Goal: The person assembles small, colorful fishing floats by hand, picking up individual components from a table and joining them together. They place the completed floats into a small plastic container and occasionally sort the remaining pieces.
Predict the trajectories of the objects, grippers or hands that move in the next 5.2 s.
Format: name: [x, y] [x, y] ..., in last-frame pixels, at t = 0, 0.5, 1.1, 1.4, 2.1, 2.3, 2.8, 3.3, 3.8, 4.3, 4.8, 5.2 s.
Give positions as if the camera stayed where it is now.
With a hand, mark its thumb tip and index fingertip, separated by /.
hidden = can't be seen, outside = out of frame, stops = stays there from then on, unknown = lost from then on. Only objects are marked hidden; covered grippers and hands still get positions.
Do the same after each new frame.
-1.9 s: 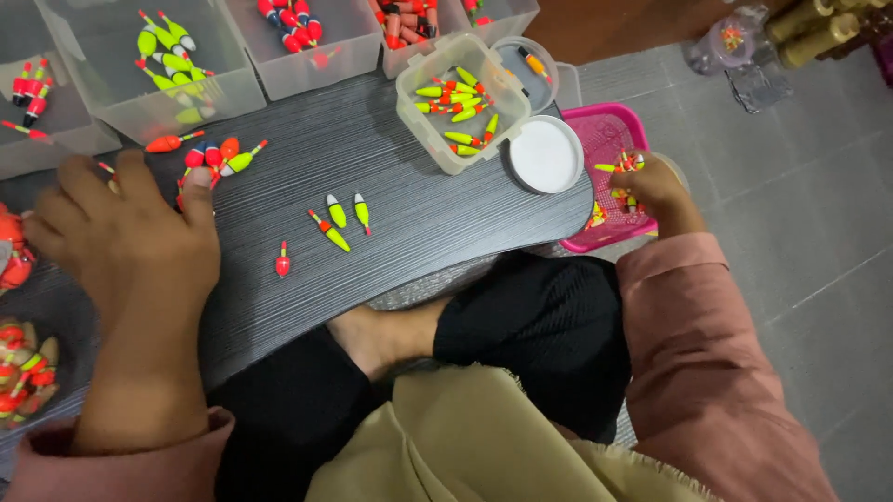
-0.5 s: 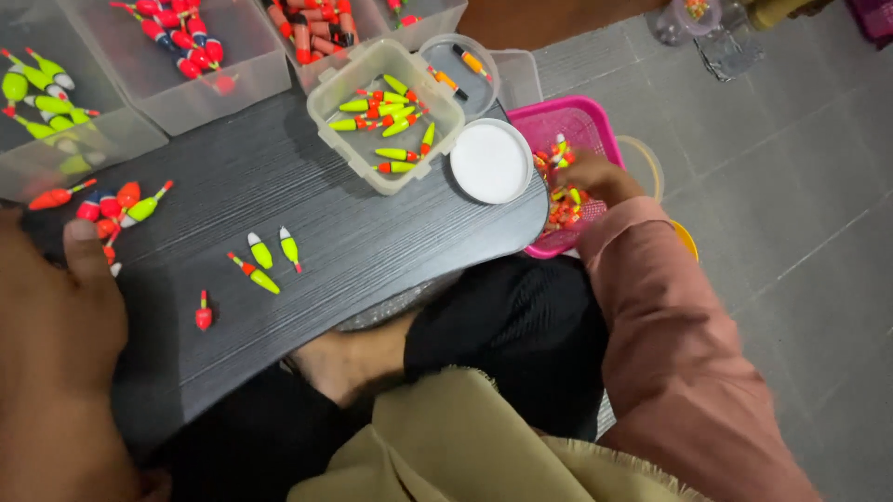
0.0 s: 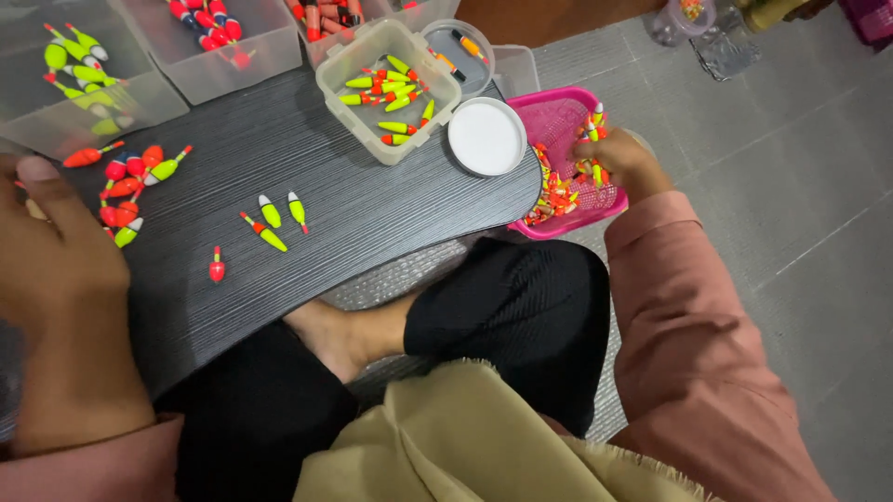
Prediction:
handful of mixed fishing floats: [593, 148] [649, 111] [243, 123] [140, 185] [134, 176] hidden hidden hidden hidden hidden hidden hidden
pile of colorful fishing floats: [128, 184] [128, 184] [128, 184] [121, 202] [178, 188] [182, 186] [195, 189] [184, 172] [162, 182] [148, 178] [135, 184] [135, 184]
slim yellow float with red band: hidden hidden hidden hidden hidden hidden hidden hidden [238, 267] [276, 245] hidden hidden
left hand: [28, 163]/[37, 171] [23, 166]/[23, 172] [291, 253]/[94, 222] [269, 246]/[59, 196] [307, 265]/[177, 198] [278, 230]/[157, 175] [119, 247]/[0, 218] [146, 223]/[66, 197] [234, 295]/[164, 258] [227, 254]/[121, 205] [219, 283]/[205, 246] [244, 279]/[214, 245]
right hand: [568, 158]/[566, 150] [619, 117]/[626, 112] [223, 162]/[213, 142] [167, 218]/[148, 168] [379, 157]/[383, 172] [400, 198]/[412, 151] [339, 245]/[346, 196] [202, 254]/[163, 167] [207, 224]/[186, 209] [288, 257]/[295, 235] [298, 221]/[280, 186] [309, 216]/[302, 200]

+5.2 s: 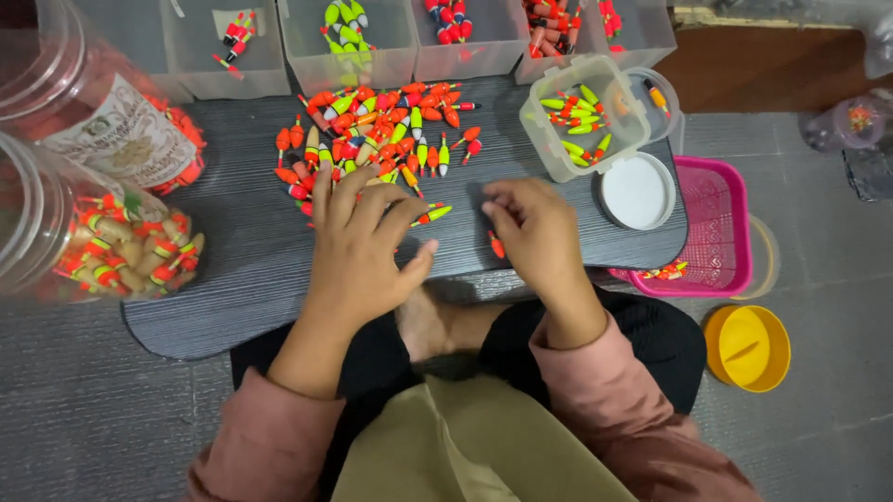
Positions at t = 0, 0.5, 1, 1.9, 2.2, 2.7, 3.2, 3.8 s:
orange fishing float: [497, 245] [464, 217] [430, 218] [422, 215] [416, 222] hidden hidden hidden
orange fishing float: hidden hidden hidden hidden hidden [456, 117] [463, 145] [448, 144]
left hand: [431, 244]/[424, 208] [436, 241]/[425, 212] [418, 221]/[412, 212] [416, 223]/[412, 216] [406, 235]/[403, 225] outside [437, 166]/[442, 132] [427, 158]/[432, 145]
right hand: [487, 207]/[488, 192] [448, 223]/[463, 214] [430, 238]/[436, 207] [430, 215]/[427, 216] [429, 219]/[422, 236] [469, 148]/[457, 131] [452, 153]/[459, 133] [444, 149]/[443, 134]

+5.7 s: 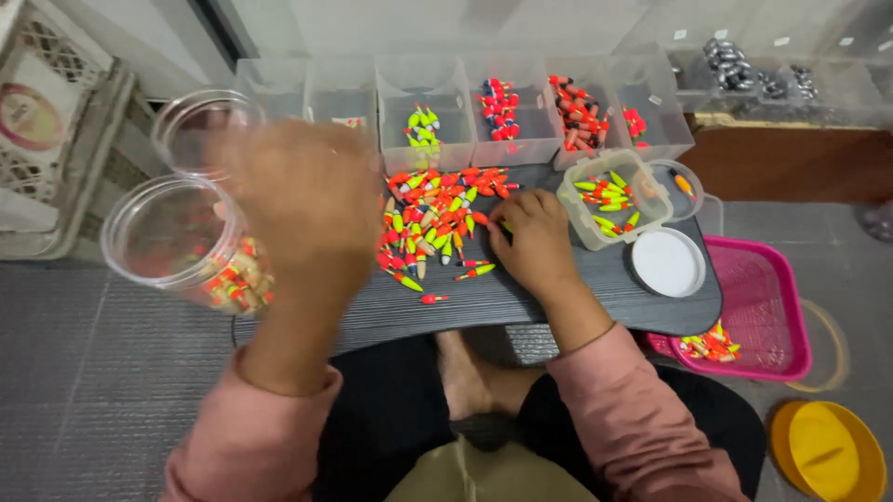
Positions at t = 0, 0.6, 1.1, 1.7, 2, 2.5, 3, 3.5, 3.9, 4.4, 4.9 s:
yellow and white fishing float: hidden hidden hidden hidden hidden [477, 219] [483, 218] [484, 216] [484, 217] [454, 158] [422, 95]
amber float with black band: [458, 243] [458, 243] [458, 243] [458, 243] [458, 243] [458, 243] [458, 243] [458, 243] [458, 243] [458, 243] [474, 216]
left hand: [299, 160]/[313, 150] [491, 218]/[490, 207] [492, 218]/[489, 207] [489, 212]/[488, 203] [448, 202]/[449, 198] [305, 144]/[279, 125] [472, 214]/[474, 213] [467, 211]/[475, 206] [468, 214]/[474, 207] [412, 120]/[416, 98] [469, 226]/[473, 211]
right hand: [491, 226]/[497, 219] [502, 218]/[501, 217] [505, 216]/[504, 215] [505, 214]/[503, 213] [493, 219]/[498, 210] [481, 231]/[491, 225] [488, 220]/[489, 220] [489, 219]/[488, 218] [489, 220]/[486, 219] [475, 240]/[487, 242] [483, 228]/[486, 224]

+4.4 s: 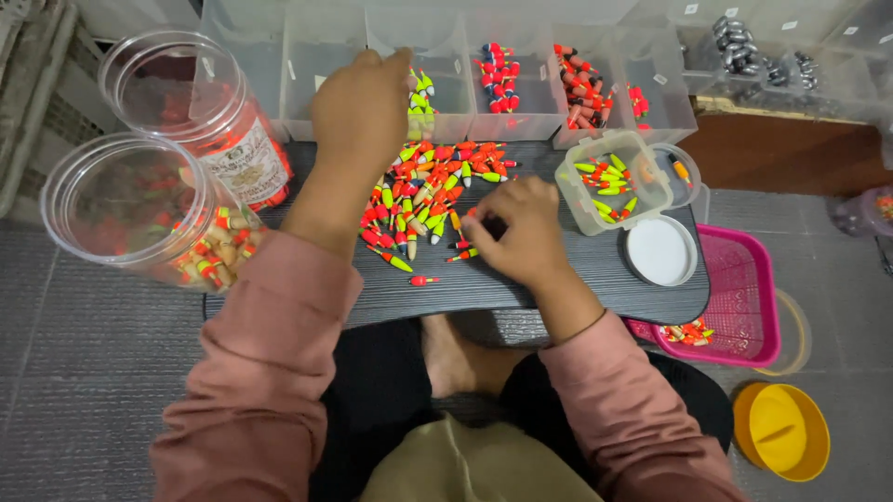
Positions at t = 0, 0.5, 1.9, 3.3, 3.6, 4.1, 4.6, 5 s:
yellow and white fishing float: [446, 128] [413, 55] stops
amber float with black band: [455, 222] [466, 195] [472, 193] hidden hidden hidden hidden hidden
small pink-red float: [462, 244] [462, 244] [462, 244] [481, 230] [486, 226] [488, 224] [489, 225] [447, 151]
left hand: [404, 82]/[409, 56] [461, 203]/[465, 188] [457, 185]/[466, 183] [470, 213]/[474, 190] [477, 225]/[470, 223] [486, 222]/[479, 219] [489, 225]/[480, 218] [431, 171]/[434, 163]
right hand: [467, 219]/[480, 222] [476, 206]/[479, 202] [484, 199]/[480, 202] [489, 238]/[490, 228] [492, 231]/[495, 227] [495, 230]/[497, 229] [497, 230]/[493, 230] [492, 232]/[494, 216]

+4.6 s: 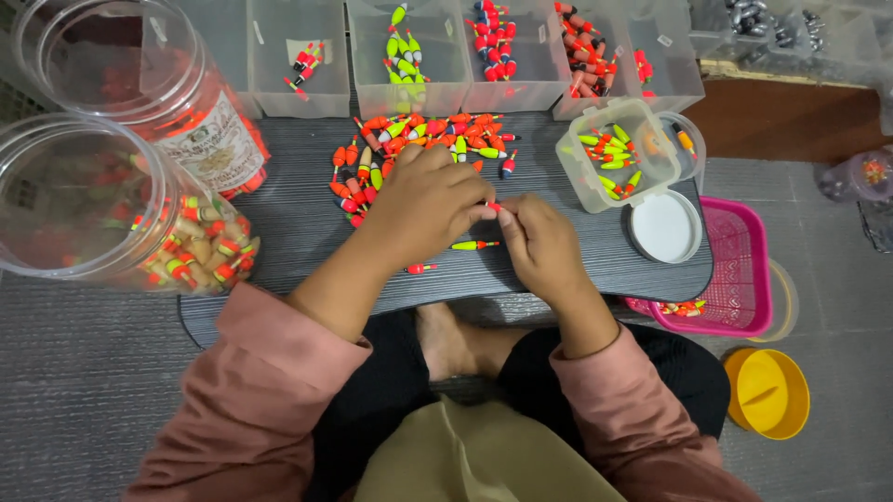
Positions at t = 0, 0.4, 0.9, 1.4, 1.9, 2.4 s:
small pink-red float: [494, 208] [447, 127] hidden hidden hidden hidden
slim yellow float with red band: [472, 245] [472, 245] [485, 240] [498, 217] [502, 215] [505, 213]
left hand: [495, 209]/[484, 201] [429, 150]/[432, 140] [371, 93]/[367, 62] [489, 215]/[488, 210] [497, 216]/[493, 212] [501, 214]/[501, 203]
right hand: [502, 213]/[496, 212] [497, 216]/[497, 197] [487, 249]/[484, 232] [508, 220]/[494, 202] [525, 214]/[510, 192] [526, 211]/[512, 186]

